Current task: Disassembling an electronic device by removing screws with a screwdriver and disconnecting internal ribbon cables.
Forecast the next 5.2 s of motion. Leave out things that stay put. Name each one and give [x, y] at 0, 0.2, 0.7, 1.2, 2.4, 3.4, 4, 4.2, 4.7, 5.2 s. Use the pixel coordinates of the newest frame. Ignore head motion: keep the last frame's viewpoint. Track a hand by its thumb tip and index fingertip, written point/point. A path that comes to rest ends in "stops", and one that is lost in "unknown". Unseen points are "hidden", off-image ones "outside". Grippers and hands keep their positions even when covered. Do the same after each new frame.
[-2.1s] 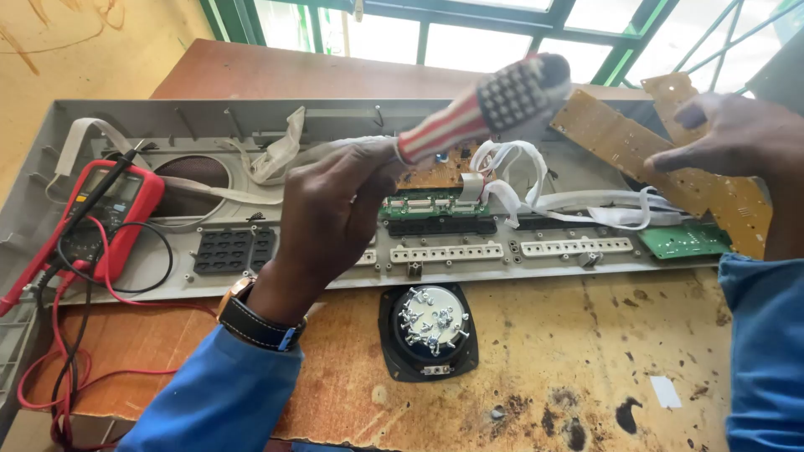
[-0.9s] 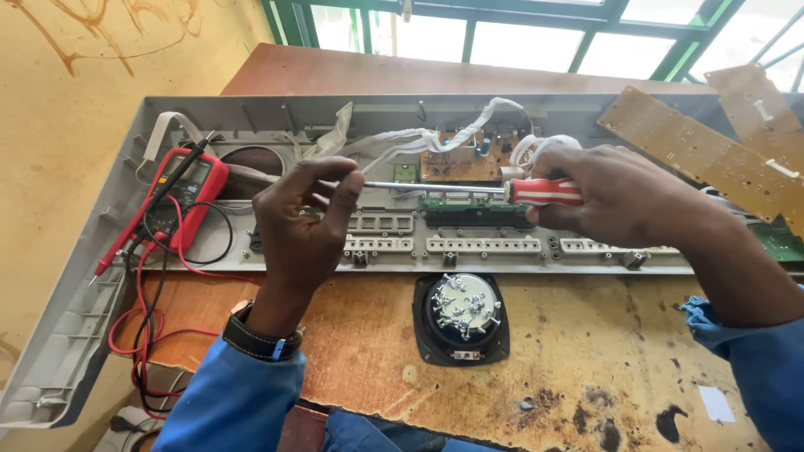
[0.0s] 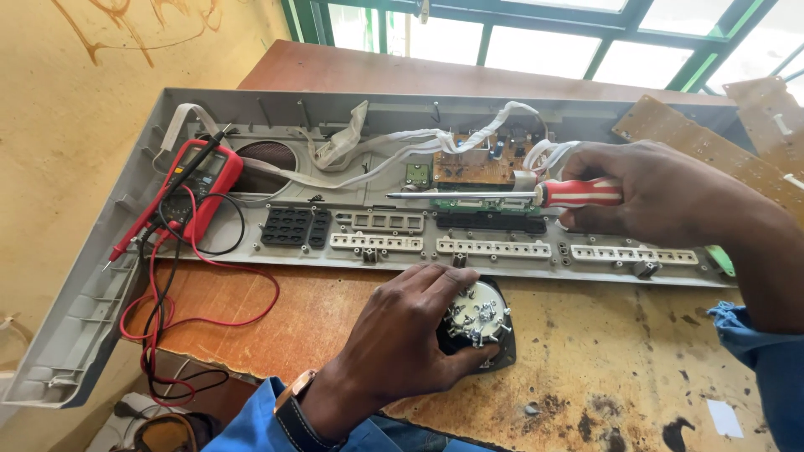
screwdriver with stars-and-stripes handle: [543, 195] [551, 185] [571, 150] [551, 167] [511, 191] [403, 189] [373, 180] stops
black speaker with screws on its magnet: [475, 321] [465, 319] [360, 166] [345, 158] stops
black rectangular keypad block: [286, 226] [286, 226] [286, 226] [286, 226] [286, 215] hidden [258, 164] [275, 186] [268, 170] [268, 170]
small narrow black button pad: [319, 229] [319, 229] [319, 229] [319, 229] [319, 229] [319, 229] [319, 229] [319, 229] [321, 221] [279, 162]
left hand: [493, 353]/[477, 277] [486, 347]/[463, 271] [390, 180]/[353, 122] [369, 163]/[339, 117] [310, 212]/[293, 187] [302, 209]/[303, 206] [255, 150]/[259, 151] [321, 189]/[309, 172] [329, 245]/[325, 215] [268, 156]/[266, 173]
right hand: [562, 226]/[574, 208] [565, 216]/[575, 192] [580, 181]/[584, 163] [567, 200]/[572, 192] [527, 221]/[544, 215] [406, 224]/[411, 213] [372, 213]/[377, 208] [375, 212]/[381, 204] stops

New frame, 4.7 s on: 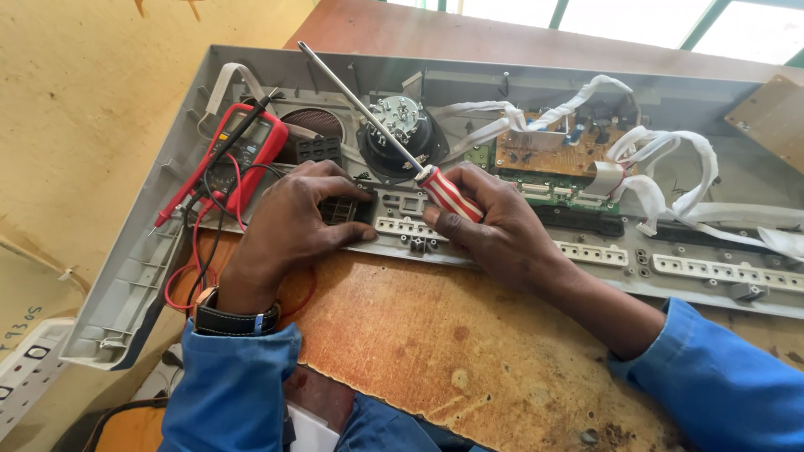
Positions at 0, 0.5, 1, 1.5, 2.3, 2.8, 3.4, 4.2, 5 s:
screwdriver with stars-and-stripes handle: [428, 177] [434, 172] [468, 148] [488, 151] [479, 175] [491, 172] [487, 180] stops
small narrow black button pad: [366, 208] [325, 144] hidden hidden hidden hidden [335, 194] stops
grey-white button strip with square cells: [412, 203] [412, 203] [412, 203] [412, 203] [435, 208] [410, 203] [299, 151] [327, 180] [338, 189]
long white button strip: [415, 229] [415, 229] [415, 229] [415, 229] [415, 229] [415, 229] [415, 229] [418, 230] [349, 144]
left hand: [373, 235]/[370, 201] [314, 138]/[311, 155] [386, 195]/[380, 177] [394, 209]/[392, 193] [389, 199]/[398, 189] [364, 168]/[378, 174] [249, 129]/[267, 126] [355, 177]/[360, 175] [342, 157]/[338, 144]
right hand: [429, 210]/[434, 201] [432, 210]/[436, 201] [456, 186]/[458, 181] [484, 193]/[486, 183] [476, 214]/[479, 206] [487, 208]/[507, 191] [483, 211]/[521, 187] [466, 245]/[466, 243] [526, 167]/[524, 164]

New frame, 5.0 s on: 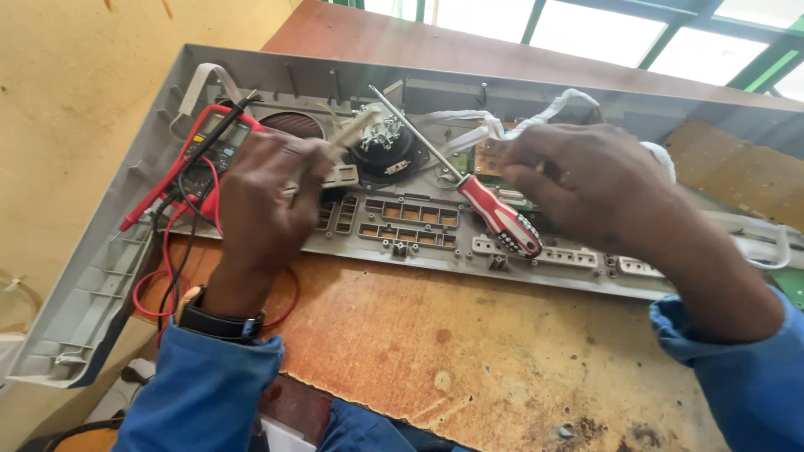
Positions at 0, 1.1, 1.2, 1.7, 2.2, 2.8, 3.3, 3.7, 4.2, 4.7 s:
screwdriver with stars-and-stripes handle: [467, 185] [489, 187] [497, 181] [543, 172] [610, 113] [543, 205] [530, 212] [526, 214] [516, 215] [534, 213]
long white button strip: [334, 146] [281, 171] stops
left hand: [329, 157]/[325, 145] [408, 137]/[415, 120] [409, 133]/[421, 125] [406, 131]/[417, 121] [436, 170]/[441, 138] [479, 228]/[477, 217] [491, 226]/[484, 214] [502, 253]/[500, 237] [491, 255]/[494, 241] [494, 250]/[490, 242]
right hand: [508, 169]/[505, 167] [513, 228]/[507, 195] [527, 215]/[517, 191] [576, 203]/[570, 176] [615, 167]/[622, 154] [568, 241]/[569, 207] [546, 237]/[556, 204] [541, 237]/[549, 203] [544, 240]/[549, 206] [543, 228]/[558, 203]

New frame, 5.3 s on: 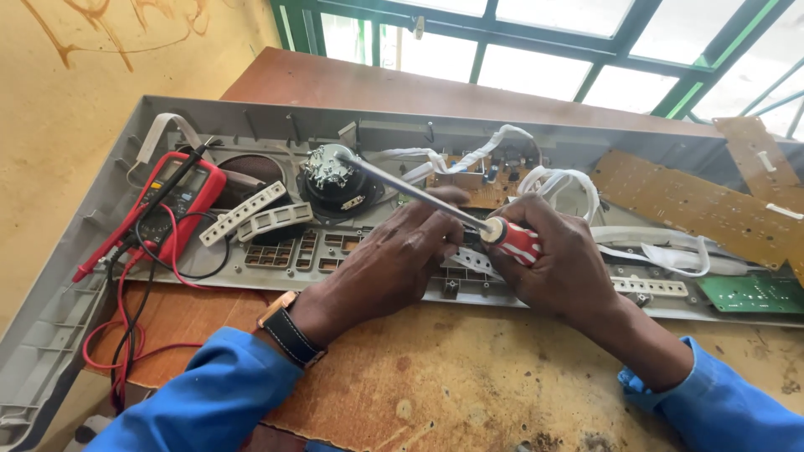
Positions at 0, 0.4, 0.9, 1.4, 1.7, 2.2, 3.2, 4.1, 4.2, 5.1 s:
screwdriver with stars-and-stripes handle: [495, 231] [553, 187] [646, 173] [644, 239] [636, 232] [605, 256] [619, 249] [642, 265] [653, 269] [672, 241]
long white button strip: [472, 260] [370, 200] [273, 143] stops
long black button strip: [471, 239] [397, 215] [324, 192] [264, 173] stops
long white button strip: [639, 286] [639, 286] [639, 286] [639, 286] [639, 286] [639, 286] [639, 286] [638, 291] [634, 286] [373, 109]
long black button strip: hidden hidden hidden [590, 256] [590, 256] hidden hidden hidden hidden [327, 82]
left hand: [461, 246]/[457, 245] [325, 142]/[331, 143] [260, 178]/[262, 173] [496, 253]/[497, 243] [575, 294]/[580, 282] [575, 296]/[573, 290] [573, 275]/[585, 269] [615, 273]/[638, 263] [607, 265]/[625, 263] [307, 94]/[308, 105]
right hand: [494, 249]/[504, 229] [512, 210]/[532, 205] [601, 193]/[629, 201] [636, 271]/[641, 258] [632, 269]/[644, 232] [633, 274]/[625, 248] [632, 270]/[633, 249] [631, 271]/[648, 266] [637, 262]/[650, 267] [637, 250]/[669, 266]

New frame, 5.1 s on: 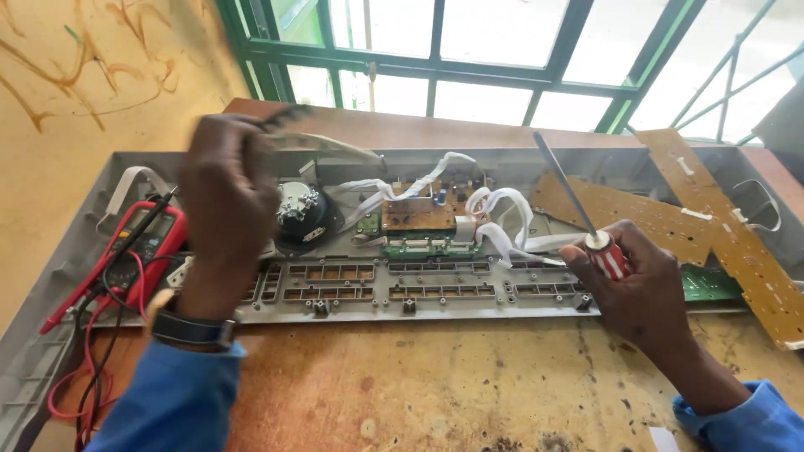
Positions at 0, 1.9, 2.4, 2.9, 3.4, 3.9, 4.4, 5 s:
screwdriver with stars-and-stripes handle: [599, 242] hidden hidden [561, 176] [570, 187] [567, 168] [595, 161] [521, 222]
long white button strip: [314, 142] [182, 192] stops
long black button strip: [274, 121] [147, 191] stops
left hand: [253, 132]/[256, 141] [448, 219]/[462, 213] [454, 212]/[465, 209] [444, 222]/[452, 208] [452, 222]/[449, 217] [467, 211]/[453, 213] [447, 188]/[446, 200] [439, 172]/[451, 195]

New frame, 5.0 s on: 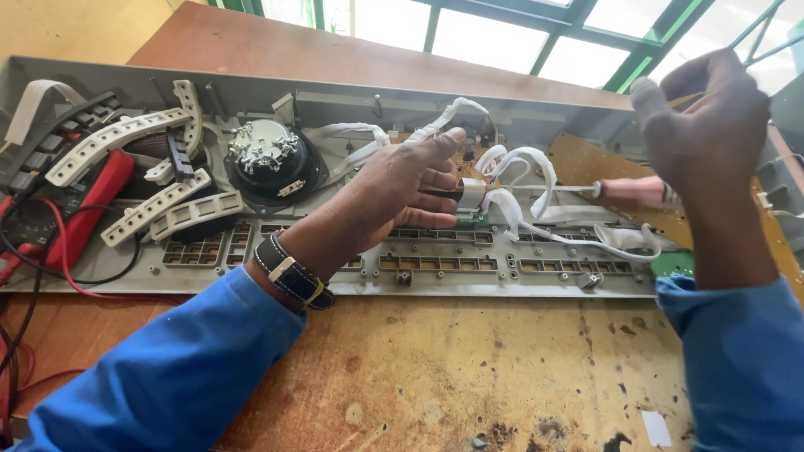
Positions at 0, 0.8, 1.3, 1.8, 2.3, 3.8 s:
left hand: [458, 133]/[460, 160] [448, 118]/[457, 164] [446, 118]/[458, 158] [438, 114]/[448, 142] [435, 114]/[448, 134] [425, 112]/[445, 141]
right hand: [642, 86]/[660, 99] [517, 207]/[503, 201] [522, 215]/[494, 200] [525, 205]/[498, 197] [516, 216]/[487, 198] [541, 189]/[497, 189]

